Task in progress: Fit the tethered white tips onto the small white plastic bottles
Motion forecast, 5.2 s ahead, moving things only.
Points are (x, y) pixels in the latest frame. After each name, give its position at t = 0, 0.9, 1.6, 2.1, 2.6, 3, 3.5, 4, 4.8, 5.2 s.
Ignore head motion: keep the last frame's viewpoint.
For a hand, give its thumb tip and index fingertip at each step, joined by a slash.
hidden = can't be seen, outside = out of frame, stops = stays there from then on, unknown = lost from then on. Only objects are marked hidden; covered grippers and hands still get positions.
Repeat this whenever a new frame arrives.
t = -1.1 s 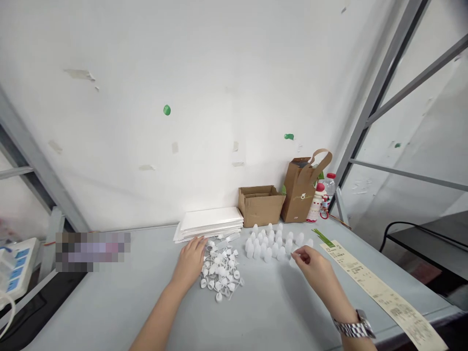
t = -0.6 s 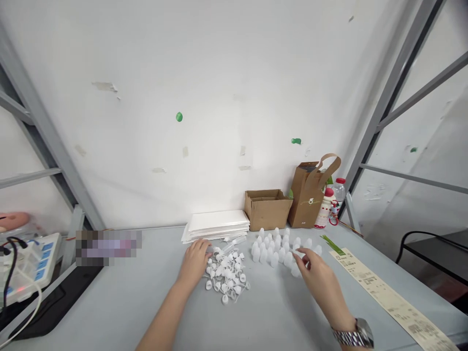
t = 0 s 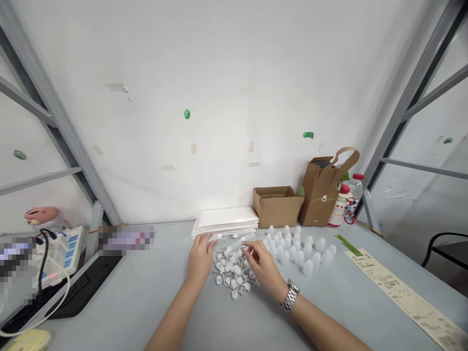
small white plastic bottle: (245, 250) (237, 257) (240, 252) (237, 253) (237, 250) (237, 254) (242, 257) (242, 251) (237, 255) (232, 255)
tethered white tip: (215, 239) (226, 243) (221, 242) (232, 247) (229, 248) (230, 249) (221, 244) (220, 240) (231, 250) (227, 248)
left hand: (211, 241)/(215, 234) (229, 244)/(226, 236) (222, 239)/(215, 236) (233, 248)/(229, 244) (232, 246)/(226, 239) (232, 245)/(227, 241) (221, 239)/(218, 241) (220, 238)/(216, 236) (234, 247)/(231, 241) (227, 242)/(221, 240)
right hand: (244, 248)/(242, 246) (239, 255)/(244, 272) (244, 250)/(241, 261) (240, 252)/(239, 268) (241, 253)/(243, 265) (240, 255)/(241, 263) (241, 260)/(243, 261) (240, 258)/(240, 242) (236, 261)/(235, 266) (238, 258)/(243, 270)

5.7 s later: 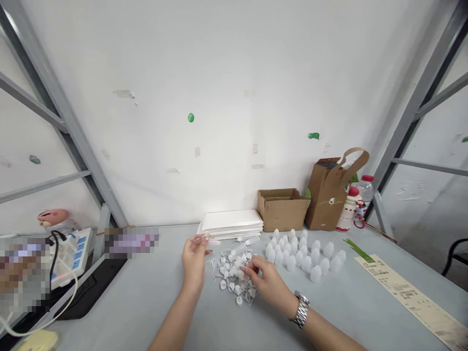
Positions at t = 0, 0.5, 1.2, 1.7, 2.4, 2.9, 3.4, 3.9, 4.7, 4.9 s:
small white plastic bottle: (245, 265) (240, 252) (265, 232) (265, 237) stops
small white plastic bottle: hidden hidden hidden hidden (250, 249) (240, 259) (241, 261) (242, 252) (242, 257) (242, 256)
tethered white tip: (207, 237) (232, 250) hidden hidden hidden hidden hidden hidden hidden hidden
tethered white tip: hidden hidden hidden hidden (225, 252) (231, 257) (232, 254) (237, 246) (236, 251) (236, 251)
left hand: (209, 236)/(203, 237) (231, 246)/(226, 242) (231, 256)/(232, 249) (230, 256)/(231, 247) (222, 250)/(226, 252) (230, 245)/(232, 245) (232, 246)/(239, 251) (232, 244)/(239, 247) (236, 248)/(242, 246) (237, 249)/(242, 247)
right hand: (244, 265)/(248, 278) (248, 255)/(242, 250) (266, 224)/(266, 230) (265, 227)/(269, 235) (250, 253)/(248, 238) (242, 263)/(240, 259) (241, 266)/(246, 271) (245, 258)/(246, 265) (244, 255)/(241, 267) (243, 260)/(245, 263)

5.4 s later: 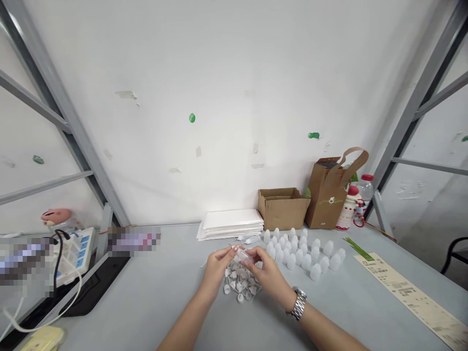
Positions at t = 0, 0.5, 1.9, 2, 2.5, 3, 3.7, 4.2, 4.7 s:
small white plastic bottle: (243, 255) (243, 257) (240, 262) (241, 262) (255, 240) (294, 224) (294, 239) (292, 239) hidden
left hand: (237, 248)/(243, 247) (238, 249)/(243, 246) (234, 248)/(237, 255) (233, 248)/(236, 256) (219, 239)/(220, 244) (233, 249)/(234, 258) (233, 249)/(234, 258) (233, 251)/(234, 259) (231, 251)/(235, 248)
right hand: (243, 260)/(245, 257) (244, 260)/(245, 258) (244, 266)/(245, 268) (244, 266)/(245, 267) (259, 248)/(253, 238) (290, 222)/(292, 226) (292, 243)/(294, 245) (292, 241)/(294, 245) (281, 236)/(283, 240)

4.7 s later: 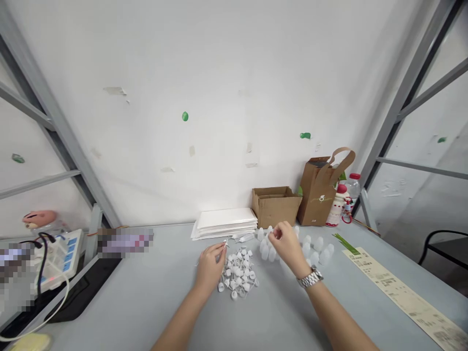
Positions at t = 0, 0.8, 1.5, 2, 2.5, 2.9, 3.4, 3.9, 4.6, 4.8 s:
small white plastic bottle: (249, 237) (243, 236) (236, 251) (234, 252) (234, 252) (237, 250) (238, 252) stops
left hand: (225, 249)/(229, 246) (222, 247)/(217, 234) (230, 249)/(232, 261) (222, 244)/(229, 259) (221, 242)/(226, 256) (231, 250)/(236, 247) (234, 255)/(238, 261) (230, 250)/(235, 260) (229, 248)/(234, 255) (227, 247)/(233, 255)
right hand: (274, 233)/(276, 238) (245, 240)/(240, 240) (240, 248)/(242, 262) (236, 255)/(237, 263) (237, 255)/(237, 262) (241, 248)/(244, 260) (241, 249)/(245, 263) (241, 252)/(239, 255) (242, 252)/(235, 253) (240, 258)/(233, 253)

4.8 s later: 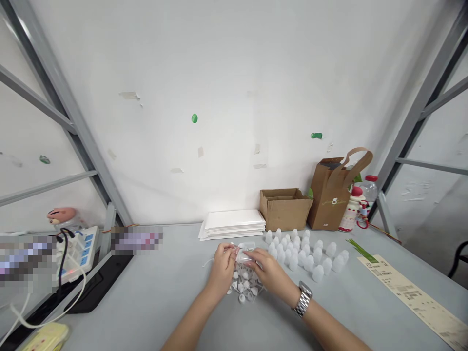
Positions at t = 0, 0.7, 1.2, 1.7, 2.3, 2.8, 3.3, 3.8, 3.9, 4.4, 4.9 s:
small white plastic bottle: (244, 256) (248, 251) (246, 255) (245, 266) (291, 228) (285, 238) (283, 239) hidden hidden hidden hidden
left hand: (235, 249)/(241, 257) (236, 251)/(236, 260) (238, 251)/(242, 258) (221, 241)/(226, 251) (230, 248)/(232, 259) (231, 250)/(233, 260) (232, 251)/(234, 261) (230, 246)/(227, 256) (228, 245)/(227, 249) (229, 246)/(231, 243) (231, 247)/(238, 258)
right hand: (248, 261)/(241, 255) (258, 254)/(248, 249) (249, 259)/(248, 257) (245, 266)/(245, 266) (291, 224)/(292, 230) (284, 234)/(287, 239) (284, 233)/(287, 240) (258, 242)/(254, 241) (252, 245)/(250, 247) (250, 248)/(247, 245) (256, 245)/(254, 254)

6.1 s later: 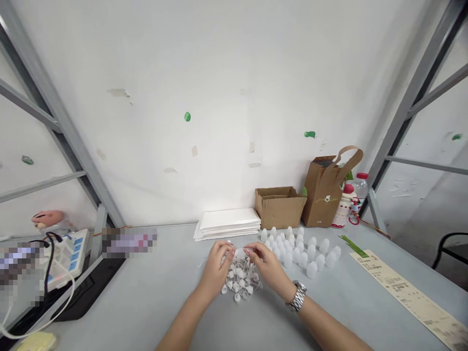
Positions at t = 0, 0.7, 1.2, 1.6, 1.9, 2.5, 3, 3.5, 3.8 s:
small white plastic bottle: (241, 253) (240, 255) (240, 254) (240, 254) (238, 256) (243, 250) (240, 262) (267, 234) (279, 225)
left hand: (232, 249)/(236, 254) (234, 249)/(237, 261) (232, 249)/(236, 264) (232, 249)/(236, 263) (228, 248)/(233, 261) (234, 254)/(238, 253) (228, 250)/(232, 258) (231, 251)/(234, 255) (229, 251)/(233, 253)
right hand: (247, 248)/(244, 251) (247, 251)/(241, 256) (245, 253)/(242, 252) (246, 255)/(242, 253) (248, 260)/(240, 250) (247, 256)/(243, 247) (242, 267)/(240, 265) (263, 234)/(262, 230) (278, 223)/(276, 223)

